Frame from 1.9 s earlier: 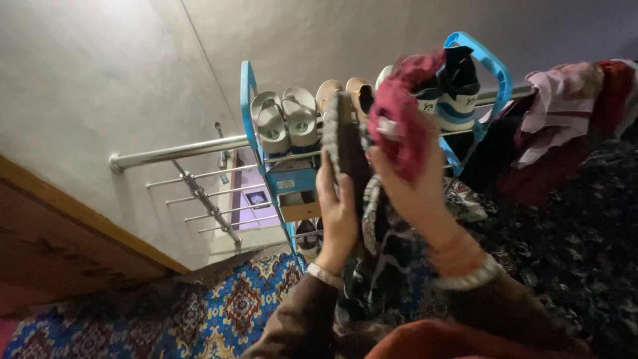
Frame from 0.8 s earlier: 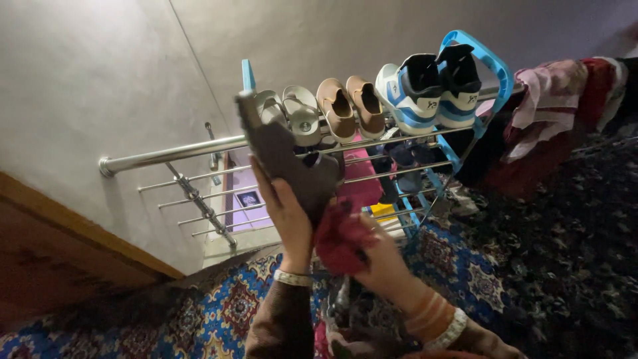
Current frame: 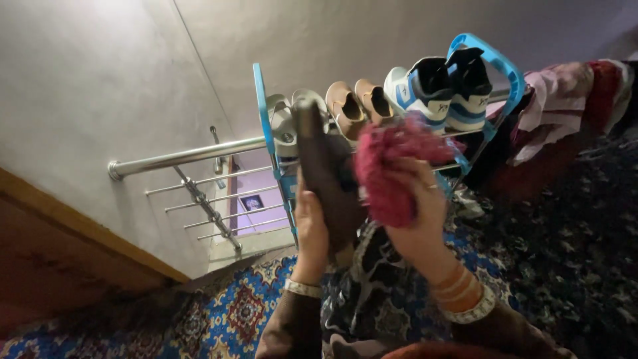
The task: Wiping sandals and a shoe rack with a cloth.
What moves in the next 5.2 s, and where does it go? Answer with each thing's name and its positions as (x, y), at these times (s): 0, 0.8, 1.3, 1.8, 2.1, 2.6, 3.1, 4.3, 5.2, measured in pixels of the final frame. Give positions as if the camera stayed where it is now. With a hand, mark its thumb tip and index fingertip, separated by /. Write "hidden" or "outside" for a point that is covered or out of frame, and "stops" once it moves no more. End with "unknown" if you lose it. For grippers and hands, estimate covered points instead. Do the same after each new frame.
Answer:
dark brown two-strap sandal: (327, 179) (327, 174) (346, 171) (371, 218) (346, 227) (378, 220) (389, 235) (316, 224) (305, 212)
red and black patterned cloth: (391, 175) (387, 202) (391, 223) (418, 165) (395, 192) (417, 174) (407, 186) (384, 215) (395, 210)
left hand: (308, 191)/(303, 164) (301, 183)/(327, 160) (321, 181)/(344, 167) (340, 205)/(369, 196) (308, 214)/(338, 197) (369, 220)/(351, 187) (383, 237)/(366, 197) (293, 224)/(305, 209) (289, 224)/(297, 203)
right hand: (372, 193)/(385, 170) (395, 239)/(386, 221) (399, 241)/(397, 206) (417, 181)/(419, 156) (393, 222)/(397, 194) (416, 194)/(423, 171) (414, 198)/(427, 177) (384, 240)/(383, 217) (380, 241)/(391, 199)

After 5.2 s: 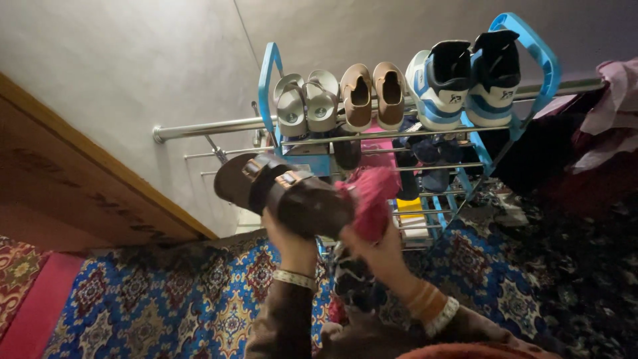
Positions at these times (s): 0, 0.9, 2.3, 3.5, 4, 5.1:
dark brown two-strap sandal: (284, 194) (350, 169) (348, 151) (349, 168) (326, 163) (306, 172)
red and black patterned cloth: (369, 204) (394, 146) (418, 167) (427, 168) (388, 204) (358, 201)
left hand: (264, 203)/(279, 184) (332, 195)/(331, 178) (322, 183)/(309, 159) (342, 173)/(348, 157) (290, 160)/(329, 140) (271, 166)/(309, 147)
right hand: (347, 234)/(369, 194) (371, 161)/(401, 136) (399, 177)/(426, 146) (400, 162)/(396, 158) (378, 239)/(386, 206) (336, 263)/(341, 217)

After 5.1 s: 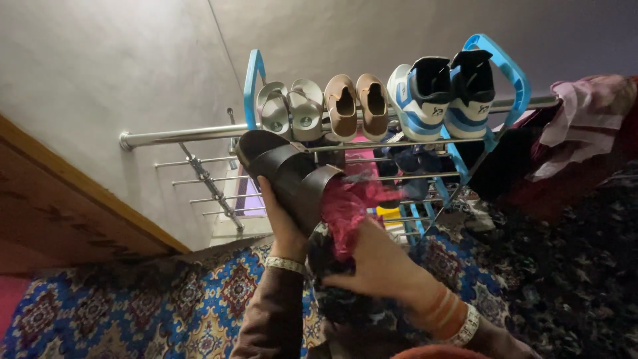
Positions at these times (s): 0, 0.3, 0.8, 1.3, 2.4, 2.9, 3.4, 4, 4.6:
dark brown two-strap sandal: (294, 184) (305, 182) (309, 170) (335, 159) (395, 184) (379, 192) (373, 195) (352, 169) (325, 169)
red and black patterned cloth: (349, 214) (362, 215) (406, 212) (392, 191) (454, 141) (465, 155) (439, 159) (406, 207) (518, 195)
left hand: (258, 179)/(296, 159) (263, 177)/(302, 156) (284, 169)/(307, 154) (319, 171)/(343, 168) (392, 206)/(366, 188) (391, 212)/(369, 196) (393, 213)/(368, 194) (349, 185)/(344, 177) (302, 165)/(321, 154)
right hand: (328, 278)/(332, 231) (351, 265)/(345, 211) (405, 232)/(417, 198) (372, 223)/(378, 191) (441, 143)/(448, 119) (428, 162)/(426, 143) (437, 160)/(443, 134) (395, 218)/(412, 192) (534, 181)/(510, 158)

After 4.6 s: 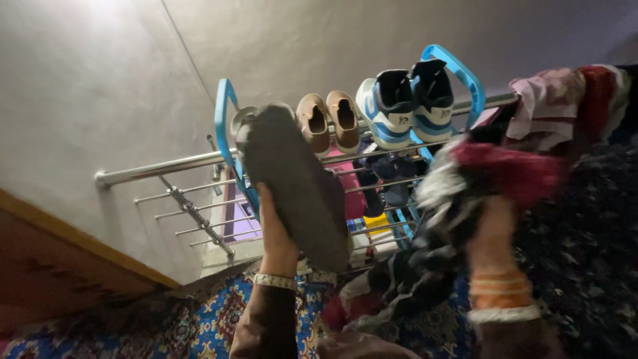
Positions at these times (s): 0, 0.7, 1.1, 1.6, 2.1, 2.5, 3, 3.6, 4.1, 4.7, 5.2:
dark brown two-strap sandal: (296, 187) (300, 182) (308, 180) (334, 195) (287, 187) (322, 194) (322, 211) stops
red and black patterned cloth: (474, 189) (377, 243) (368, 234) (386, 225) (373, 236) (389, 215) (384, 196) (391, 189) (388, 214) (387, 216) (401, 209)
left hand: (272, 187)/(291, 174) (275, 188)/(311, 172) (278, 195)/(319, 179) (310, 201)/(329, 189) (255, 197)/(282, 175) (287, 196)/(293, 175) (323, 225)/(323, 213) (303, 228)/(315, 221) (302, 234)/(310, 233) (298, 235)/(304, 232) (301, 238)/(302, 229)
right hand: (484, 174)/(462, 157) (362, 276)/(366, 238) (357, 260)/(345, 247) (358, 258)/(346, 246) (363, 257)/(354, 237) (370, 230)/(368, 212) (366, 212)/(365, 196) (365, 196)/(365, 180) (366, 203)/(370, 184) (363, 217)/(364, 194) (380, 199)/(383, 180)

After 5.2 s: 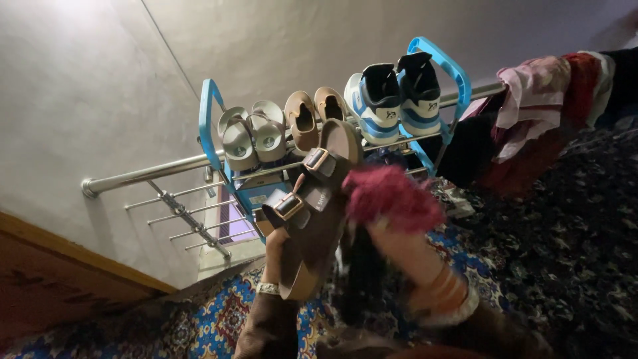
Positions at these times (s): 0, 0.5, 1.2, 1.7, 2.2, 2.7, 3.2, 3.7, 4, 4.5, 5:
dark brown two-strap sandal: (313, 207) (326, 203) (325, 166) (315, 170) (347, 186) (356, 197) (353, 227) (349, 246) (343, 247) (347, 249) (350, 254)
red and black patterned cloth: (391, 202) (404, 181) (381, 228) (356, 231) (366, 187) (368, 190) (368, 224) (363, 246) (359, 248) (361, 248) (362, 254)
left hand: (294, 235)/(294, 227) (317, 234)/(308, 177) (297, 196)/(298, 171) (300, 199)/(330, 188) (347, 212)/(351, 198) (349, 216)/(355, 203) (294, 164)/(319, 157) (298, 175)/(322, 178) (296, 179)/(319, 182) (306, 179)/(327, 182) (303, 185)/(327, 186)
right hand: (369, 193)/(371, 174) (373, 187)/(379, 166) (353, 226)/(357, 199) (341, 244)/(335, 218) (347, 217)/(341, 199) (349, 205)/(342, 192) (339, 232)/(339, 236) (334, 245)/(333, 243) (339, 249)/(336, 245) (342, 260)/(336, 251) (340, 258)/(345, 252)

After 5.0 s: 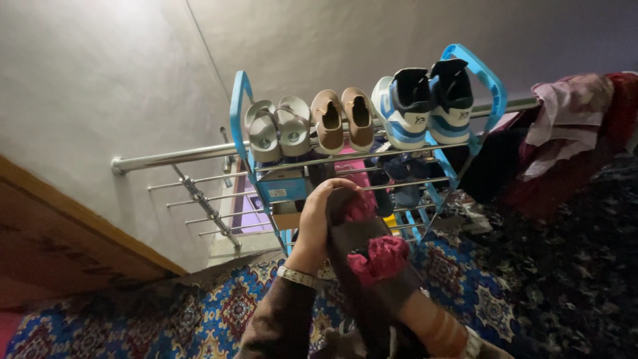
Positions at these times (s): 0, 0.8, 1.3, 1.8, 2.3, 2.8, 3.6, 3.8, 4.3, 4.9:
dark brown two-strap sandal: (369, 257) (369, 254) (367, 259) (361, 256) (325, 256) (332, 262) (281, 259) (279, 251) (339, 225) (378, 191)
red and black patterned cloth: (379, 259) (381, 254) (380, 257) (373, 249) (380, 305) (376, 226) (416, 213) (389, 264) (383, 277) (401, 214)
left hand: (329, 183)/(353, 186) (332, 181)/(357, 185) (325, 186)/(348, 188) (317, 184)/(340, 181) (279, 214)/(316, 194) (306, 250)/(324, 191) (226, 240)/(254, 198) (216, 231)/(253, 206) (312, 220)/(346, 214) (360, 186)/(371, 198)
right hand: (355, 260)/(362, 255) (363, 268)/(355, 256) (357, 261)/(354, 253) (364, 270)/(352, 251) (378, 316)/(363, 289) (355, 247)/(356, 231) (416, 200)/(420, 196) (370, 283)/(369, 238) (369, 303)/(374, 273) (388, 239)/(395, 227)

